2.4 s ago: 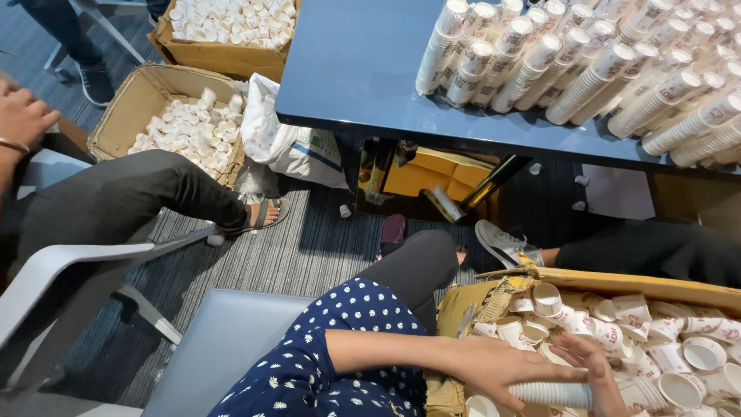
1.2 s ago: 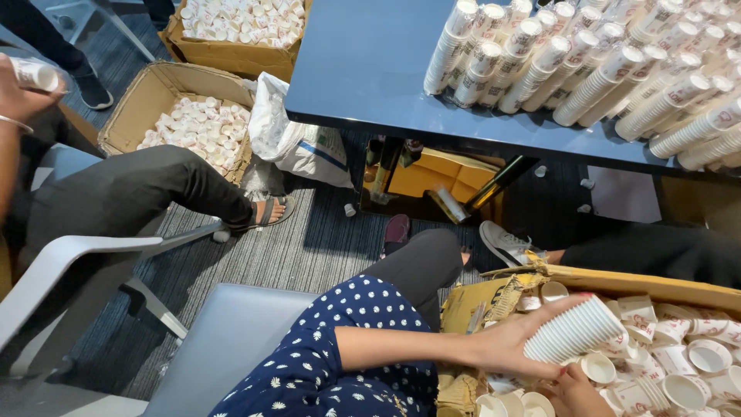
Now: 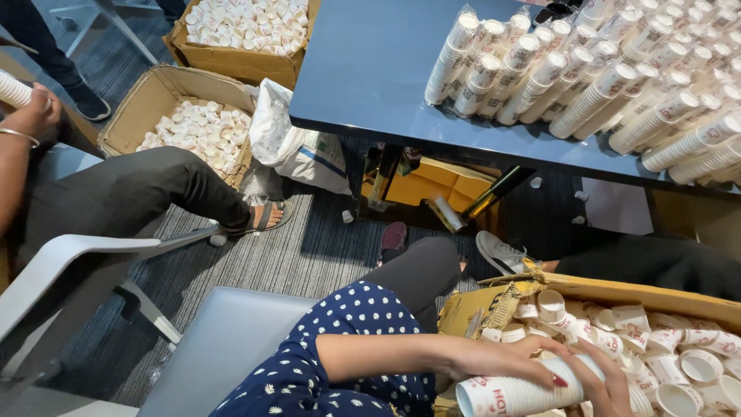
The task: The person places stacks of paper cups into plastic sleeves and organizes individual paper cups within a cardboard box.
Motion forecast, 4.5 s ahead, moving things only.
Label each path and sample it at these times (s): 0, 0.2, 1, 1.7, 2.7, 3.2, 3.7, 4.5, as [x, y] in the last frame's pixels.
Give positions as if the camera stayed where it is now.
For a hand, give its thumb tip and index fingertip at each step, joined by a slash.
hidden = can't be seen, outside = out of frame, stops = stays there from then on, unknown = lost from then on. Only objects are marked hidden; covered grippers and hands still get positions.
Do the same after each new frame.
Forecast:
tall stack of paper cups: [527, 388] [531, 367] [498, 147] [442, 103] [436, 109] [430, 103] [431, 97] [428, 77]
short stack of paper cups: hidden hidden hidden [450, 89] [485, 81] hidden hidden hidden
left hand: [544, 381]/[563, 358] [542, 315]/[567, 349] [475, 185]/[459, 118] [440, 135]/[433, 96] [445, 126]/[431, 93] [442, 124]/[429, 101] [434, 121]/[422, 91] [443, 113]/[424, 75]
right hand: [560, 391]/[566, 355] [547, 382]/[566, 344] [470, 199]/[476, 170] [437, 106]/[478, 67] [500, 68]/[494, 72] unknown

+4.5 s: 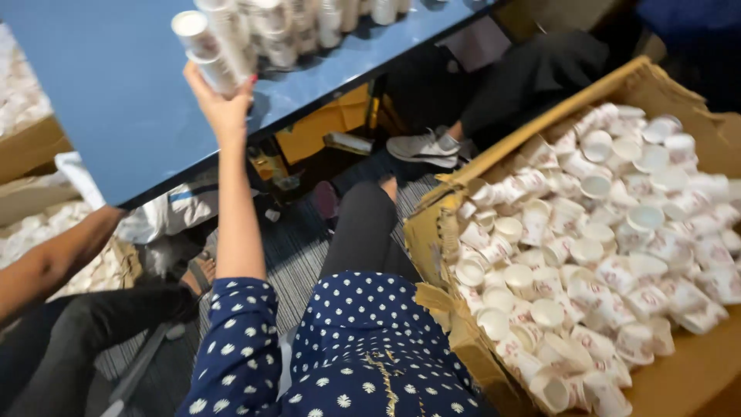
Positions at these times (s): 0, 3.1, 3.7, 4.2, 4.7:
bunch of clear plastic sleeves: hidden [626, 369] [575, 329] stops
right hand: [507, 240]/[516, 229] outside [460, 348]/[468, 339] [462, 416]/[461, 403] [691, 300]/[725, 286]

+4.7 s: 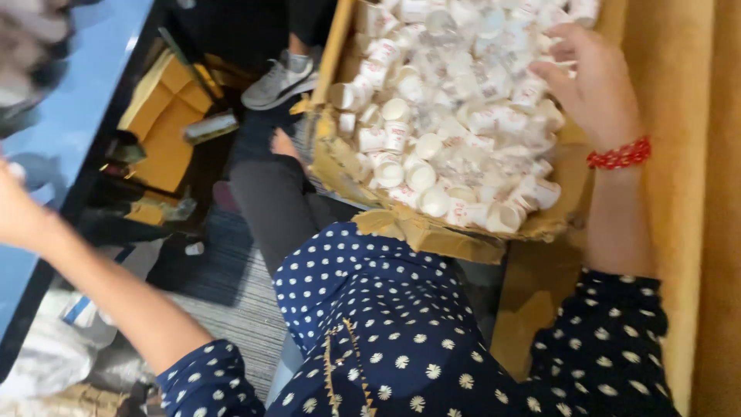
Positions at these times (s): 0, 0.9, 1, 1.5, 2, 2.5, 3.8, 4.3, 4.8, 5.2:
tall stack of paper cups: hidden outside outside outside outside outside outside [94, 238] [184, 236] [12, 396]
clear plastic sleeve: hidden [124, 351] [120, 341] [176, 274] outside outside [95, 177] [236, 207] [264, 201] [197, 259]
left hand: [2, 159]/[8, 167] [14, 260]/[11, 228] [15, 263]/[9, 233] [83, 209]/[90, 187] outside outside outside [81, 165]/[83, 165] [122, 229]/[133, 207] [147, 253]/[106, 236]
right hand: [536, 69]/[553, 38] [72, 253]/[82, 252] [6, 232]/[9, 237] [53, 180]/[67, 195] outside outside/[0, 120] [49, 182]/[32, 163] [133, 134]/[136, 145] [146, 159]/[159, 171] [184, 211]/[181, 217]

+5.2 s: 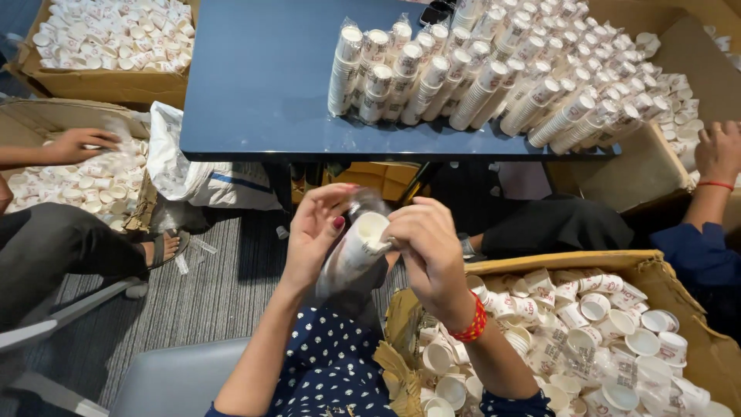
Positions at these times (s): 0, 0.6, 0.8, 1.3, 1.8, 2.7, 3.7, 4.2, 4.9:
tall stack of paper cups: [355, 253] [352, 257] [357, 260] [321, 377] [326, 368] [328, 153] [351, 83] [355, 65] [385, 64]
clear plastic sleeve: [355, 253] [350, 259] [355, 263] [315, 380] [323, 369] [327, 153] [351, 83] [355, 65] [385, 64]
left hand: [344, 218]/[343, 189] [375, 261]/[338, 200] [382, 269]/[349, 219] [337, 323]/[331, 316] [334, 296]/[335, 293] [356, 178]/[349, 163] [381, 118]/[319, 83] [381, 105]/[323, 65] [390, 138]/[357, 115]
right hand: [393, 236]/[389, 236] [463, 245]/[453, 243] [382, 260]/[383, 240] [351, 321]/[353, 316] [350, 303]/[350, 309] [396, 223]/[391, 208] [500, 395]/[483, 372] outside/[467, 386] outside/[464, 382]

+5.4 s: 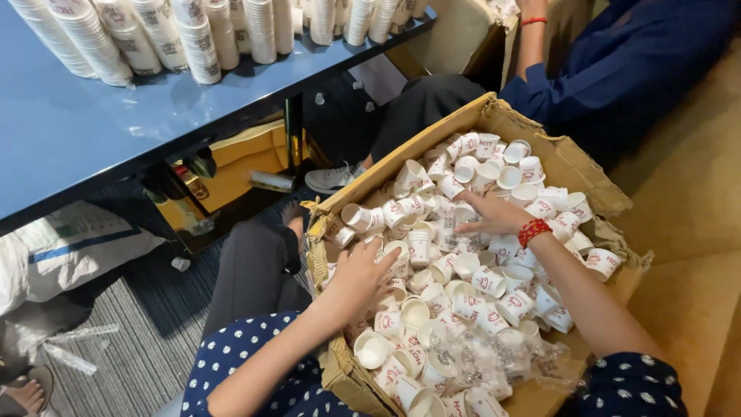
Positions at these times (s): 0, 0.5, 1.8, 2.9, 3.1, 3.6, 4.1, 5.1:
stack of nested paper cups: hidden [370, 244] [356, 237] [350, 226] [352, 227] [360, 242] [357, 223] [360, 229]
few nested paper cups: hidden hidden hidden [401, 216] [398, 205] [376, 227] [361, 210] [366, 224]
short stack of HOT paper cups: hidden hidden hidden hidden hidden hidden [384, 230] [400, 201]
left hand: [390, 287]/[393, 251] [379, 280]/[379, 260] [350, 223]/[364, 216] [338, 219]/[354, 204] [348, 222]/[356, 208] [374, 257]/[369, 209] [365, 243]/[353, 201] [361, 253]/[364, 214]
right hand: [457, 230]/[457, 198] [417, 269]/[403, 231] [425, 239]/[419, 222] [412, 235]/[407, 226] [405, 226]/[406, 220] [391, 240]/[384, 230] [403, 241]/[401, 238] [410, 221]/[416, 205]

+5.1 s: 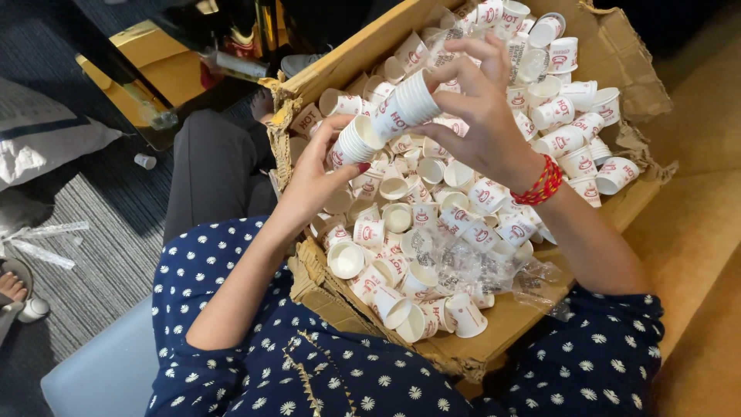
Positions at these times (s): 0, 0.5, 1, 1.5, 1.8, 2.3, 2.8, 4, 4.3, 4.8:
stack of nested paper cups: [354, 144] [372, 140] [374, 141] [369, 143] [370, 143] [377, 131] [376, 131] [376, 135] [382, 129] [381, 127]
short stack of HOT paper cups: [405, 105] [386, 127] [388, 131] [381, 134] [377, 137] [377, 131] stops
few nested HOT paper cups: hidden hidden [444, 136] [415, 98] [405, 108] [396, 113] stops
few nested printed paper cups: hidden hidden hidden hidden hidden hidden [450, 130] [440, 76] [410, 104] [408, 101]
right hand: [416, 133]/[425, 111] [426, 119]/[419, 102] [454, 121]/[440, 121] [446, 109]/[441, 99] [433, 123]/[435, 107] [442, 144]/[432, 126] [454, 138]/[453, 134] [454, 93]/[457, 80] [436, 109]/[428, 83] [446, 139]/[447, 138]

